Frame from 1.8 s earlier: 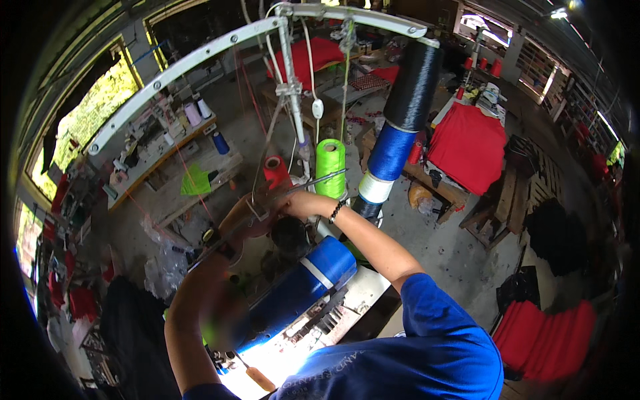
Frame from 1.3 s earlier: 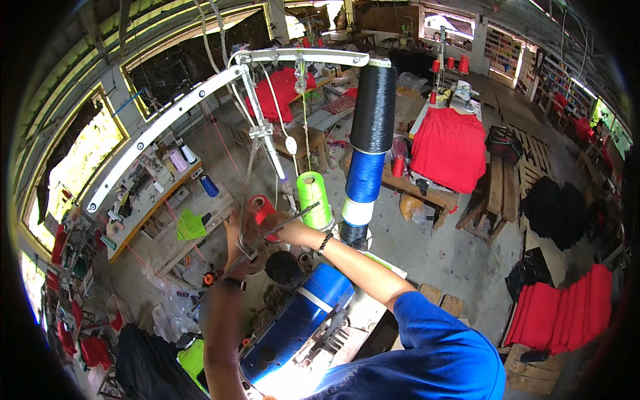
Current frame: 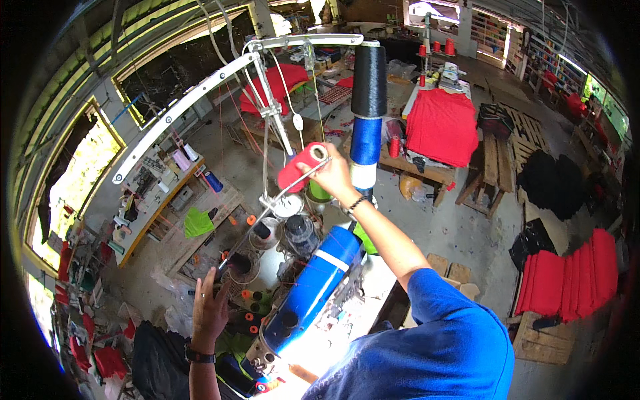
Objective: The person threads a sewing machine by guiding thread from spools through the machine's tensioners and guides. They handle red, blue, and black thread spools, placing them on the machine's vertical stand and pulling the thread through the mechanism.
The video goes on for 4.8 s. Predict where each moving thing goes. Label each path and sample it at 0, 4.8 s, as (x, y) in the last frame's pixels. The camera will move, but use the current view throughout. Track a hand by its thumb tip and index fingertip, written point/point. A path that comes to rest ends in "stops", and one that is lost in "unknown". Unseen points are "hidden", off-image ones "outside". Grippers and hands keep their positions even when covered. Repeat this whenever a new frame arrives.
red thread cone: (302, 167) (367, 80)
right hand: (300, 168)/(317, 149) (365, 39)/(362, 38)

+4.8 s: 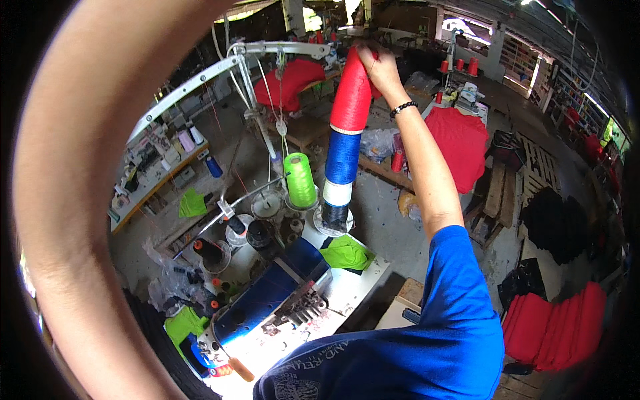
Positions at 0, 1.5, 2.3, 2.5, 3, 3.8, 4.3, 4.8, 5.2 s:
large black thread cone: hidden (564, 300) (475, 326) (452, 339) (372, 337) (369, 314) (382, 301) (378, 295) (388, 308)
right hand: (355, 47)/(356, 46) (524, 354)/(593, 324) (465, 377)/(463, 361) (449, 378)/(439, 367) (343, 226)/(360, 228) (401, 69)/(394, 91) (455, 104)/(460, 112) (331, 40)/(333, 40) (395, 121)/(408, 128)

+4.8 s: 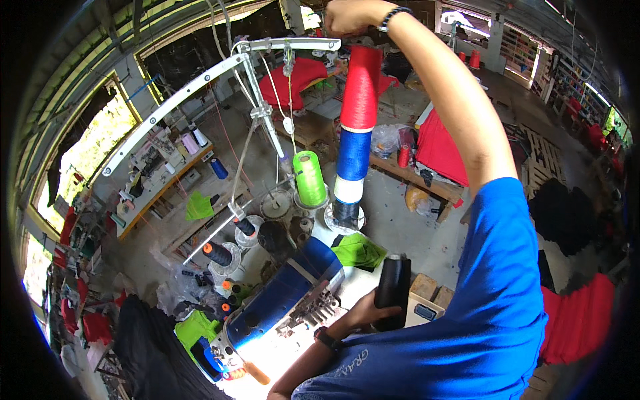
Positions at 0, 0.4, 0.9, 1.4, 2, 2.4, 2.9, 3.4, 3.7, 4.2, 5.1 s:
large black thread cone: (392, 292) (403, 305) (396, 293) (396, 296) (398, 297) (393, 288) (397, 301) (396, 297) (395, 286) (392, 290) (393, 298)
left hand: (399, 312)/(396, 293) (405, 323)/(408, 306) (401, 311)/(398, 297) (402, 313)/(400, 297) (405, 310)/(405, 300) (399, 306)/(393, 294) (400, 316)/(405, 303) (402, 312)/(401, 296) (402, 306)/(399, 293) (397, 306)/(394, 296) (399, 315)/(401, 294)
right hand: (336, 36)/(338, 35) (406, 115)/(418, 122) (377, 50)/(384, 56) (348, 62)/(355, 57) (422, 92)/(414, 91) (329, 53)/(329, 51) (375, 129)/(365, 115) (414, 105)/(409, 108) (356, 42)/(356, 46) (344, 75)/(342, 70) (435, 141)/(424, 133)

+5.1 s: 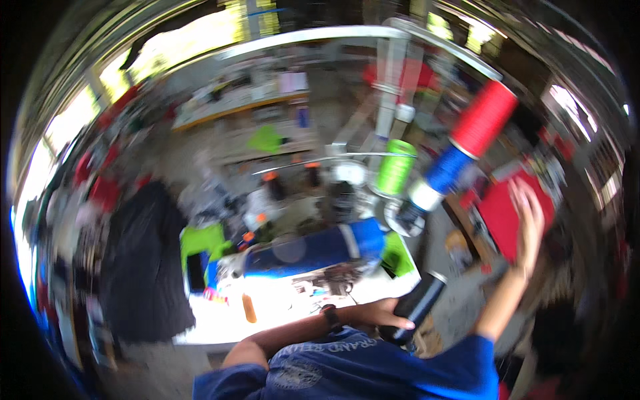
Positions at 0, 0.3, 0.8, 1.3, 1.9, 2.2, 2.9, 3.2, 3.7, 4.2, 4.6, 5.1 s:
large black thread cone: (414, 308) (398, 319) (341, 279) (411, 300) (424, 362) outside (412, 320) (421, 225) (387, 141) (354, 160) (349, 162) (349, 162)
left hand: (412, 326)/(421, 309) (399, 345)/(402, 311) (236, 267)/(315, 261) (350, 350)/(365, 347) (357, 373)/(367, 374) (301, 343)/(306, 353) (317, 322)/(333, 328) (378, 279)/(388, 282) (389, 208)/(397, 206) (377, 169)/(382, 166) (373, 164)/(376, 160) (326, 311)/(337, 304)
right hand: (523, 196)/(517, 184) (469, 309)/(461, 249) (422, 253)/(408, 222) (471, 334)/(465, 305) outside/(474, 367) outside (439, 310)/(492, 304) (435, 213)/(469, 213) (373, 146)/(397, 127) (348, 158)/(355, 134) (366, 164)/(357, 158) (341, 145)/(337, 144)

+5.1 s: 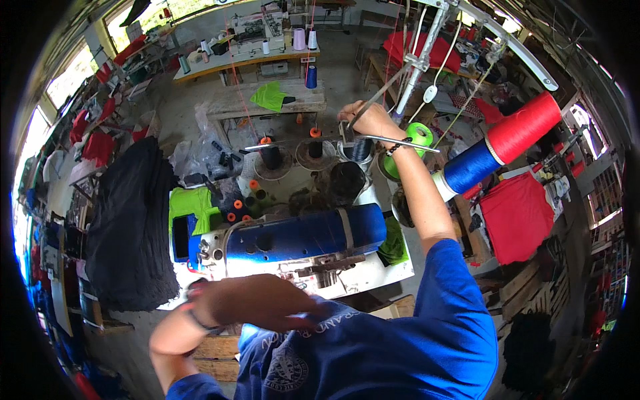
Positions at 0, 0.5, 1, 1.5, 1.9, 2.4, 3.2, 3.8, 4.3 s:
left hand: (312, 318)/(324, 307) (288, 158)/(294, 147) (320, 120)/(330, 124) (354, 119)/(352, 126) (339, 105)/(342, 101) (327, 83)/(327, 78) (358, 106)/(366, 105) (337, 86)/(347, 88) (338, 86)/(347, 87)
right hand: (348, 118)/(343, 116) (331, 123)/(332, 123) (344, 129)/(344, 133) (361, 114)/(355, 115) (367, 116)/(359, 119) (357, 112)/(350, 115) (348, 82)/(343, 88) (360, 129)/(355, 130) (361, 94)/(375, 84)

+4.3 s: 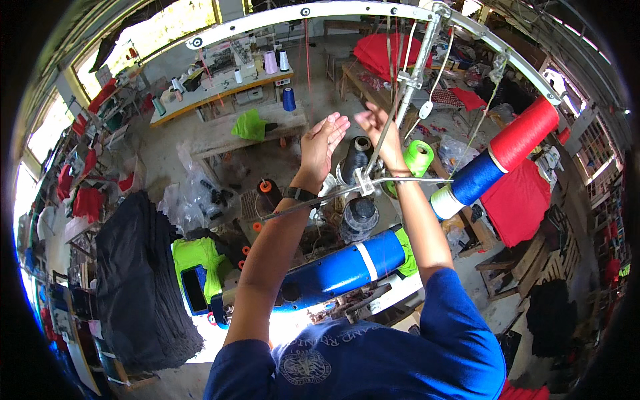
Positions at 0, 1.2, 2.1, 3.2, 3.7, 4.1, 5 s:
left hand: (335, 117)/(344, 115) (350, 100)/(356, 96) (359, 91)/(363, 84) (341, 70)/(347, 65) (347, 124)/(328, 86) (343, 141)/(324, 95) (333, 140)/(342, 135)
right hand: (359, 121)/(370, 106) (371, 128)/(370, 123) (381, 132)/(380, 129) (395, 131)/(395, 131) (366, 138)/(360, 127) (354, 137)/(336, 138) (343, 129)/(347, 128)

